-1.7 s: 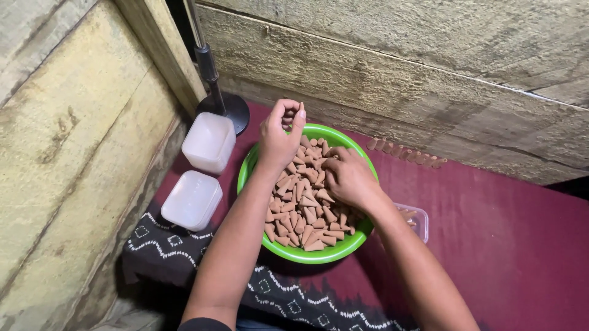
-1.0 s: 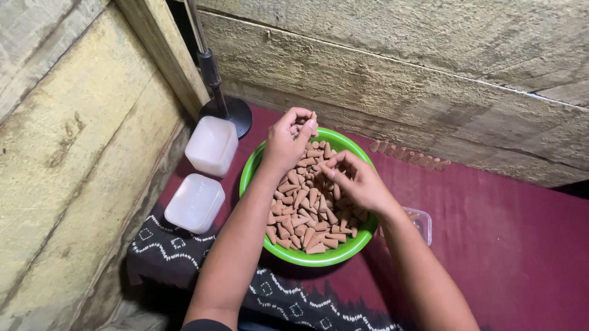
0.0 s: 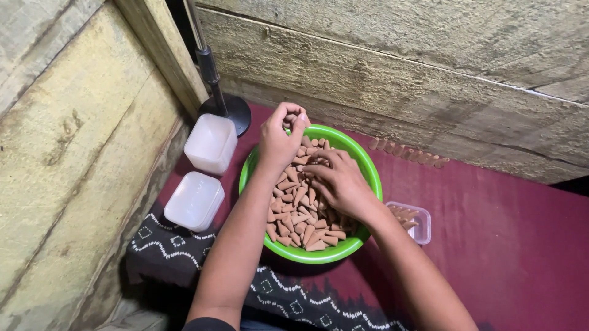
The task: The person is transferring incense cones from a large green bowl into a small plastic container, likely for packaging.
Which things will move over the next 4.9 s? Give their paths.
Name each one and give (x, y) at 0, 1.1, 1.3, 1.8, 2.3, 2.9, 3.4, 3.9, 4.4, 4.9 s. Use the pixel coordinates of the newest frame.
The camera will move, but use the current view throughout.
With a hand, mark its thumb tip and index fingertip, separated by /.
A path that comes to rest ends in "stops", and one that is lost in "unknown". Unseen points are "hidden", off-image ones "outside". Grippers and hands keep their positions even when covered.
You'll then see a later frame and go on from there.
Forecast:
handful of brown incense cones: (292, 120) (317, 145) (314, 139) (307, 131) (314, 140) (330, 161) (334, 163) (333, 165) (333, 163) (299, 149)
single brown incense cone: hidden hidden hidden hidden (349, 168) (350, 164) (348, 165) (346, 167) (345, 168) (394, 172)
left hand: (304, 116)/(305, 114) (324, 144)/(329, 139) (321, 140)/(325, 133) (319, 131)/(317, 127) (324, 139)/(328, 133) (339, 168)/(340, 164) (343, 164)/(345, 159) (342, 165)/(345, 160) (341, 169)/(344, 163) (317, 150)/(316, 143)
right hand: (312, 182)/(305, 171) (335, 150)/(336, 139) (341, 146)/(339, 139) (338, 193)/(336, 181) (358, 162)/(358, 155) (348, 172)/(365, 137) (353, 167)/(356, 160) (352, 167)/(354, 160) (347, 172)/(354, 159) (394, 173)/(392, 162)

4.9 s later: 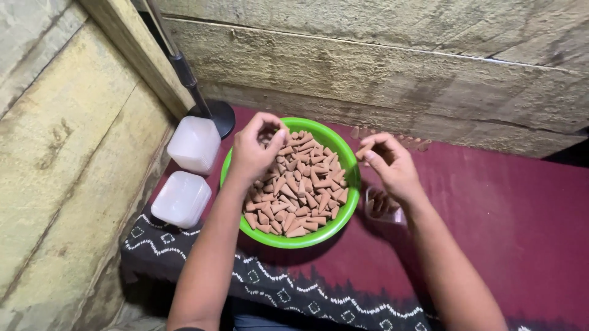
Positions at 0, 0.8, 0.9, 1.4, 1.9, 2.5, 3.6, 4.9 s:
handful of brown incense cones: (270, 136) (397, 206) (396, 207) (394, 207) hidden hidden (387, 203) (387, 203)
single brown incense cone: (364, 151) (424, 203) (424, 203) (417, 204) (417, 204) (417, 204) (407, 211) (397, 215)
left hand: (284, 133)/(283, 128) (402, 210)/(402, 207) (402, 212)/(403, 208) (393, 212)/(397, 210) (396, 207)/(399, 203) (400, 203)/(405, 198) (386, 190)/(385, 185) (386, 193)/(385, 186)
right hand: (364, 151)/(362, 141) (428, 200)/(427, 196) (428, 200)/(425, 195) (421, 201)/(419, 197) (420, 202)/(418, 197) (419, 202)/(418, 197) (411, 209)/(410, 205) (404, 216)/(399, 213)

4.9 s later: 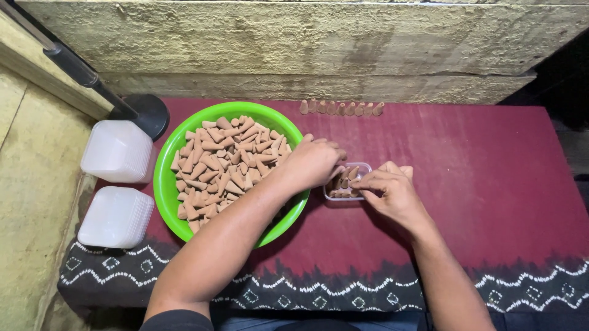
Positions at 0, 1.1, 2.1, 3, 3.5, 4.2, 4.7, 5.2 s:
left hand: (341, 170)/(340, 162) (341, 155)/(327, 158) (188, 201)/(176, 167) (193, 198)/(183, 167) (269, 156)/(279, 147) (267, 210)/(271, 178) (243, 129)/(238, 112) (247, 197)/(229, 162)
right hand: (361, 192)/(355, 190) (389, 165)/(388, 183) (217, 186)/(221, 180) (236, 168)/(224, 170) (283, 211)/(275, 210) (282, 238)/(277, 233) (277, 233)/(275, 231) (279, 234)/(273, 230)

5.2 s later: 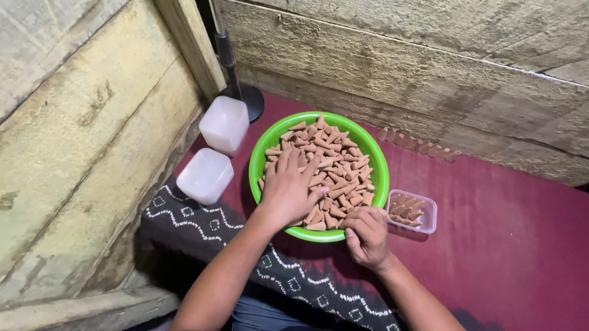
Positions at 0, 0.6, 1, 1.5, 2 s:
left hand: (324, 192)/(318, 158) (295, 124)/(283, 137) (287, 123)/(288, 133) (292, 125)/(293, 134) (288, 123)/(288, 131)
right hand: (347, 231)/(339, 227) (333, 217)/(332, 200) (273, 203)/(264, 185) (316, 167)/(311, 139) (285, 192)/(283, 168)

